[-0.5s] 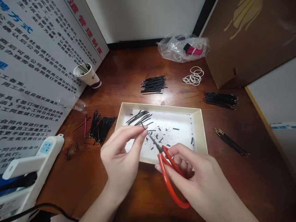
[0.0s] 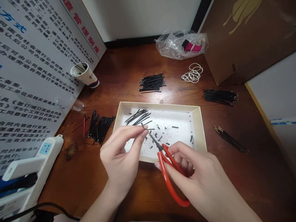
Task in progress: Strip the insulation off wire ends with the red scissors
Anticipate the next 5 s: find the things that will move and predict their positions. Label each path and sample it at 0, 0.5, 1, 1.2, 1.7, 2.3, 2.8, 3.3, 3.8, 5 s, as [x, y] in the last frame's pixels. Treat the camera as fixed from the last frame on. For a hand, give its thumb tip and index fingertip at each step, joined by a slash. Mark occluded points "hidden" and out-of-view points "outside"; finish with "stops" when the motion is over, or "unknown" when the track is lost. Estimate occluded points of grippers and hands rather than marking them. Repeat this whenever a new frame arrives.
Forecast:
red-handled scissors: [168, 164] [169, 163] [171, 142] [168, 135] [172, 130] stops
short black wire: [144, 128] [143, 131] [136, 123] [140, 125] [161, 136] [170, 151] [177, 185] [168, 169] [140, 133] [182, 136]
left hand: [144, 130]/[147, 131] [142, 131]/[148, 133] [142, 124]/[141, 124] [152, 128]/[150, 129] [141, 133]/[144, 127] [176, 162]/[180, 163] [85, 176]/[83, 205] [168, 178]/[176, 181] [145, 134]/[145, 135] [182, 145]/[182, 146]
right hand: [162, 160]/[170, 169] [162, 159]/[176, 172] [168, 143]/[174, 149] [174, 135]/[170, 139] [160, 144]/[159, 143] [170, 157]/[169, 161] [162, 156]/[169, 161] [106, 128]/[108, 119] [168, 157]/[167, 165] [184, 158]/[181, 169]

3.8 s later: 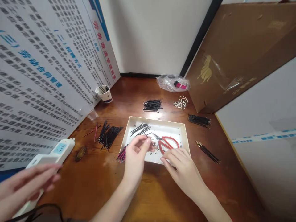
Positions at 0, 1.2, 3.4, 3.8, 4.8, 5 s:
short black wire: [148, 137] [174, 141] [173, 141] [168, 142] [168, 139] [170, 138]
left hand: [151, 137]/[150, 139] [173, 146]/[174, 148] unknown
right hand: [164, 158]/[163, 165] [174, 154]/[173, 160] [174, 156]/[170, 156] [173, 152]/[171, 157] [173, 150]/[171, 155] [172, 149]/[172, 154]

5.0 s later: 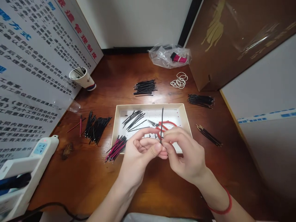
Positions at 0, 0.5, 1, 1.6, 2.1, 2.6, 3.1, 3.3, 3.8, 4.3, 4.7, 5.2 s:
short black wire: [162, 127] [158, 133] [170, 129] [164, 125] [161, 126] [155, 130] [155, 132] [153, 133] [161, 130] [158, 144] [155, 126] [160, 127]
left hand: [167, 144]/[159, 133] [164, 138]/[162, 144] [160, 140]/[163, 155] [155, 140]/[160, 154] [152, 146]/[157, 153] [151, 146]/[155, 156] [150, 149]/[153, 160] [154, 151]/[154, 164] [164, 147]/[161, 163] [155, 150]/[151, 173] [157, 140]/[162, 157] [161, 143]/[161, 161]
right hand: [165, 140]/[164, 148] [165, 136]/[165, 143] [163, 139]/[162, 147] [163, 138]/[162, 139] [160, 140]/[160, 148] [159, 144]/[156, 145] [159, 143]/[157, 151] [158, 146]/[159, 155] [163, 145]/[167, 159] [182, 140]/[187, 155] [166, 134]/[166, 139] [162, 142]/[161, 143]

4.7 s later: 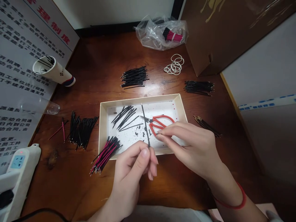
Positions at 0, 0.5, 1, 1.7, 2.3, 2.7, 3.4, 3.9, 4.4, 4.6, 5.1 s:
red-handled scissors: [159, 124] [159, 124] [159, 124] [157, 122] [162, 165] stops
short black wire: [146, 126] [152, 127] [153, 129] [129, 122] [130, 117] [141, 118] [139, 120] [135, 119] [142, 120] stops
left hand: [148, 145]/[155, 164] [153, 148]/[155, 169] [154, 152]/[155, 169] [135, 140]/[143, 156] [129, 136]/[137, 148] [131, 138]/[138, 148] [128, 140]/[137, 149] [130, 138]/[135, 152] [129, 141]/[137, 150] [129, 140]/[137, 151] [129, 142]/[137, 152]
right hand: [160, 133]/[160, 140] [154, 147]/[153, 148] [156, 147]/[155, 155] [160, 123]/[159, 123] [149, 174]/[162, 168] [147, 172]/[160, 167] [148, 170]/[159, 167] [151, 176]/[160, 167] [149, 177]/[161, 170] [150, 176]/[162, 170] [151, 172]/[163, 168]

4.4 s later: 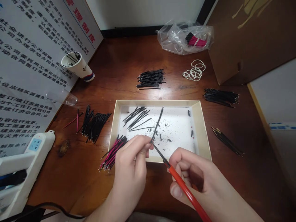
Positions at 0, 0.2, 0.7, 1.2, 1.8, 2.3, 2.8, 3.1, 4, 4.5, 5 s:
red-handled scissors: [180, 182] [180, 182] [181, 180] [181, 180] [183, 132] [179, 134] stops
short black wire: [158, 124] [156, 124] [157, 124] [154, 126] [153, 129] [166, 137] [169, 138] [174, 138] [164, 138] [170, 146] [165, 142]
left hand: [141, 143]/[150, 155] [141, 142]/[149, 156] [141, 144]/[149, 157] [144, 145]/[150, 159] [153, 142]/[153, 168] [156, 154]/[154, 180] [166, 161]/[163, 177] [169, 158]/[166, 184] [166, 159]/[162, 177] [170, 165]/[163, 183] [167, 164]/[163, 180]
right hand: [163, 188]/[177, 183] [163, 187]/[177, 183] [164, 183]/[179, 181] [160, 183]/[179, 182] [182, 138]/[181, 129] [164, 152]/[168, 164] [169, 155]/[171, 169] [168, 157]/[171, 171] [165, 148]/[168, 155] [167, 161]/[171, 172] [168, 157]/[171, 167]

